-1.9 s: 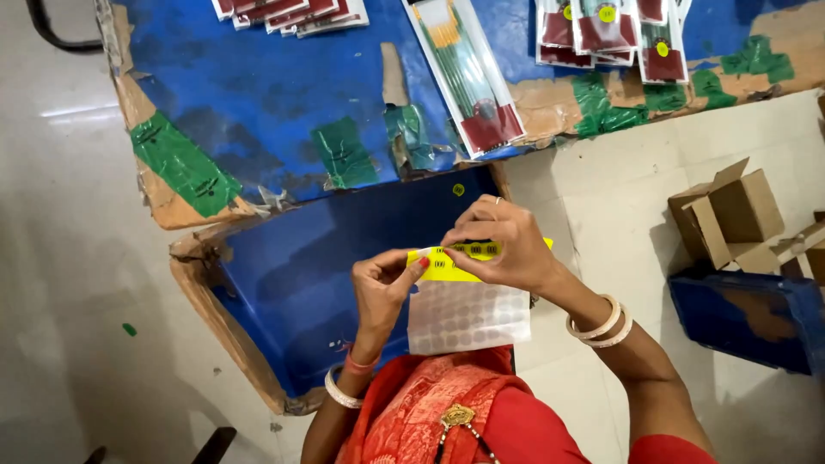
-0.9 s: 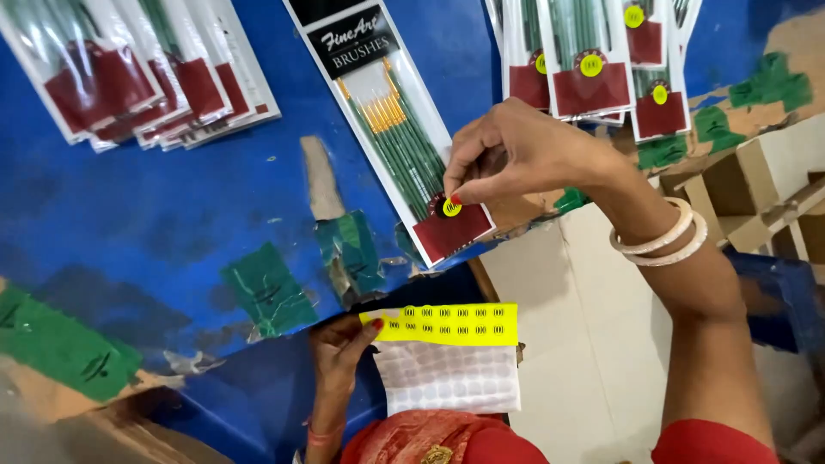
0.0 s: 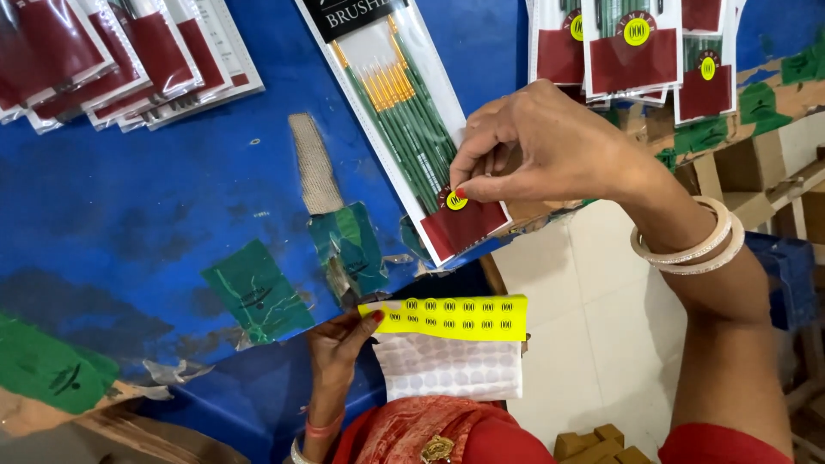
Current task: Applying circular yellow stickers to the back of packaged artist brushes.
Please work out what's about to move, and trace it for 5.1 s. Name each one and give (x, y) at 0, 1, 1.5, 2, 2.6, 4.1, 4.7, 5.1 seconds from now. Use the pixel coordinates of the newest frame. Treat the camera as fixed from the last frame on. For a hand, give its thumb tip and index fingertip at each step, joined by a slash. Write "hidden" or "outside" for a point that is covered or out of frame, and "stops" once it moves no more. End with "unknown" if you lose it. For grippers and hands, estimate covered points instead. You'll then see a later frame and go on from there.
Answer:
pack of green brushes: (36, 45) (36, 45) (36, 45) (36, 45) (36, 45) outside outside (450, 20)
round yellow sticker: (456, 200) (457, 200) outside stops
left hand: (375, 319)/(371, 306) (378, 319)/(373, 311) (376, 322)/(373, 310) (379, 322)/(378, 317) (377, 307)/(380, 297) (387, 306)/(387, 303) (393, 300)/(393, 291) (379, 309)/(380, 302)
right hand: (465, 186)/(458, 177) (467, 195)/(468, 183) (479, 186)/(481, 141) (486, 249)/(461, 201) (481, 257)/(467, 195) (25, 58)/outside outside (499, 157)/(527, 91)

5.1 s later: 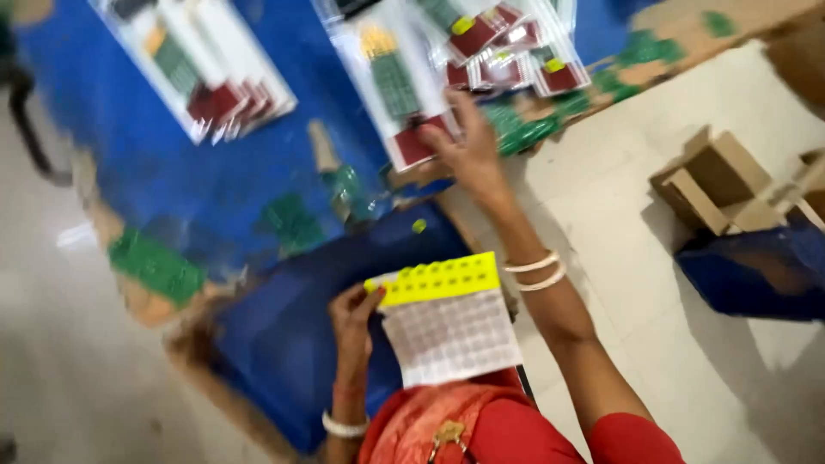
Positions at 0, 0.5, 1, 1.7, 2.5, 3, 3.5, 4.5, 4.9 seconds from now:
yellow and white sticker sheet: (445, 320) (424, 327) (429, 320) (426, 323) (451, 318) stops
pack of green brushes: (384, 71) (397, 119) stops
round yellow sticker: hidden hidden hidden (403, 289) (419, 155) (410, 156) (407, 156) (406, 155) (397, 161)
left hand: (381, 291)/(381, 286) (375, 305)/(375, 299) (412, 306)/(411, 303) (412, 303)/(411, 301) stops
right hand: (421, 131)/(433, 96) (431, 297)/(410, 252) (425, 293)/(403, 265) (413, 290)/(410, 286) (429, 151)/(426, 150) (419, 151)/(419, 150) (417, 150)/(418, 146) (415, 154)/(415, 145) (409, 142)/(415, 129)

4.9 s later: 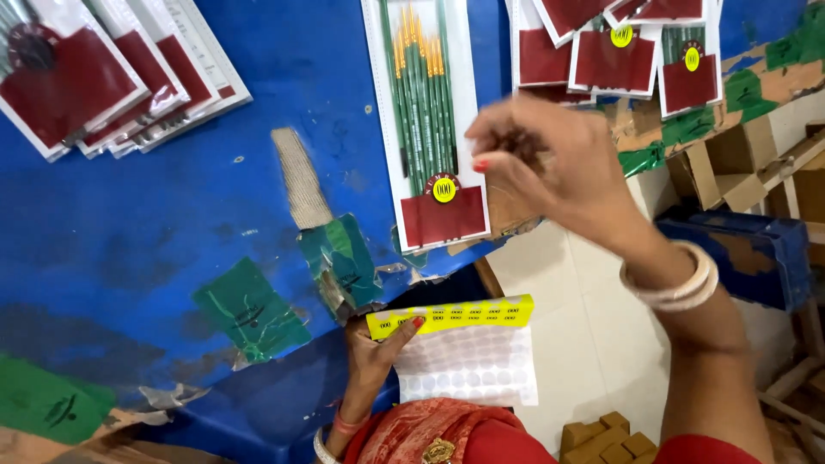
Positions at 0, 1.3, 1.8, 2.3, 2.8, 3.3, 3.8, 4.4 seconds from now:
yellow and white sticker sheet: (462, 351) (452, 345) (456, 344) (451, 355) (446, 333) (441, 341) (448, 388) (444, 414)
pack of green brushes: (424, 97) (392, 46) (431, 108) (630, 1) stops
pack of green brushes: (54, 71) (54, 71) (54, 71) (54, 71) outside outside (379, 87) (379, 87)
round yellow sticker: (443, 189) (425, 146) (513, 220) outside stops
left hand: (416, 324)/(416, 317) (408, 300)/(402, 291) (413, 305)/(411, 300) (408, 311)/(407, 303) (403, 310)/(402, 298) (397, 304)/(394, 290) (398, 375)/(396, 363) (407, 367)/(407, 356)
right hand: (470, 165)/(480, 138) (427, 173)/(524, 55) (547, 261)/(545, 212) outside outside (274, 35)/(250, 5) (487, 381)/(478, 369) (450, 398)/(452, 407)

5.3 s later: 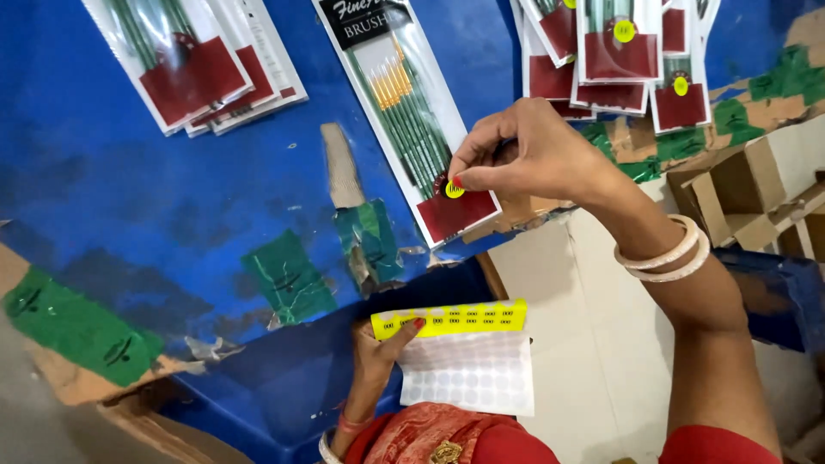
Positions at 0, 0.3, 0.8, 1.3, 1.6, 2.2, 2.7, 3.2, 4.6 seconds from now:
yellow and white sticker sheet: (462, 356) (461, 358) (462, 357) (461, 358) (461, 357) (461, 354) (461, 350) (461, 350) (448, 338)
pack of green brushes: (405, 110) (405, 110) (405, 110) (405, 110) (405, 110) (405, 110) (405, 110) (406, 92) (635, 43)
round yellow sticker: (454, 189) (449, 190) (450, 190) (446, 192) (446, 191) (449, 184) (449, 184) (449, 172) (639, 30)
left hand: (416, 324)/(415, 317) (416, 326)/(415, 314) (418, 326)/(416, 315) (417, 327)/(415, 314) (417, 326)/(416, 315) (416, 327)/(414, 317) (415, 322)/(411, 313) (416, 314)/(412, 306) (408, 303)/(403, 300)
right hand: (462, 181)/(457, 174) (457, 184)/(455, 179) (462, 184)/(460, 179) (457, 186)/(455, 178) (455, 184)/(455, 174) (462, 161)/(473, 110) (454, 249)/(447, 189) (438, 186)/(490, 106) (758, 18)/outside

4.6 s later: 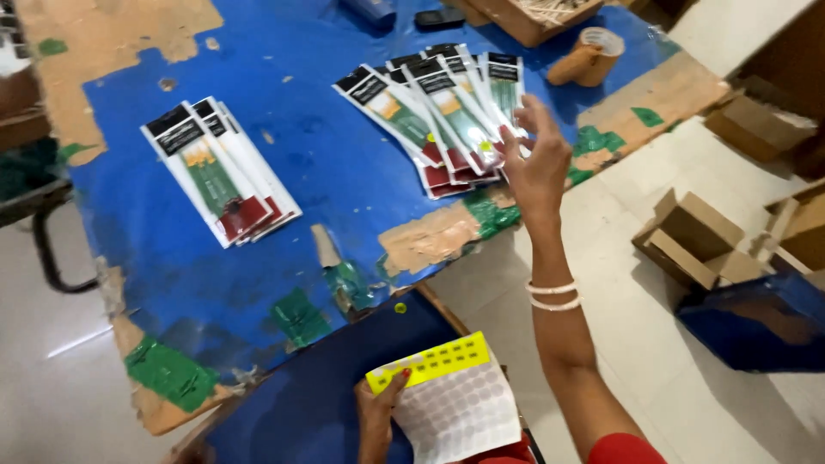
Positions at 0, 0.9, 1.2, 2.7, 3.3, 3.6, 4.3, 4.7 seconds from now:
pack of green brushes: (206, 174) (218, 183) (379, 200) stops
round yellow sticker: hidden hidden hidden (428, 274) (408, 234) stops
right hand: (506, 130)/(526, 95) (266, 202)/(277, 198) (404, 225)/(410, 214) (439, 269)/(437, 262) (414, 233)/(410, 226) stops

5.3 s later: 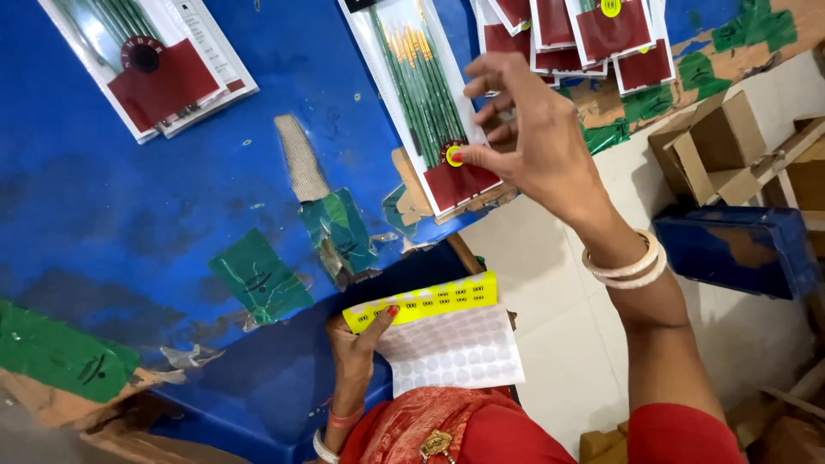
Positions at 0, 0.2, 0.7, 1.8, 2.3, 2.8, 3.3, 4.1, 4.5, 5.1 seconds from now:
yellow and white sticker sheet: (442, 331) (442, 330) (438, 329) (430, 323) (432, 327) (439, 332) (441, 356) (448, 360) (438, 361) (450, 345)
pack of green brushes: (419, 82) (419, 82) (399, 58) outside stops
pack of green brushes: (132, 58) (132, 58) (132, 58) outside outside (245, 84) (323, 280) stops
round yellow sticker: (454, 156) (452, 153) (447, 143) (434, 45) stops
round yellow sticker: hidden hidden hidden hidden hidden hidden hidden hidden (439, 335) (453, 308)
left hand: (389, 311)/(385, 299) (389, 310)/(383, 297) (386, 298)/(384, 291) (384, 293)/(381, 286) (387, 293)/(385, 286) (395, 296)/(392, 288) (386, 326)/(383, 320) (429, 340)/(426, 327) (429, 335)/(423, 319) (430, 324)/(428, 312)
right hand: (456, 150)/(465, 90) (477, 133)/(491, 81) (456, 161)/(454, 112) (104, 36)/outside (303, 79)/(290, 52) (326, 129)/(321, 61) (465, 339)/(442, 287) (462, 342)/(452, 313) (446, 333)/(446, 335) (462, 300)/(459, 295)

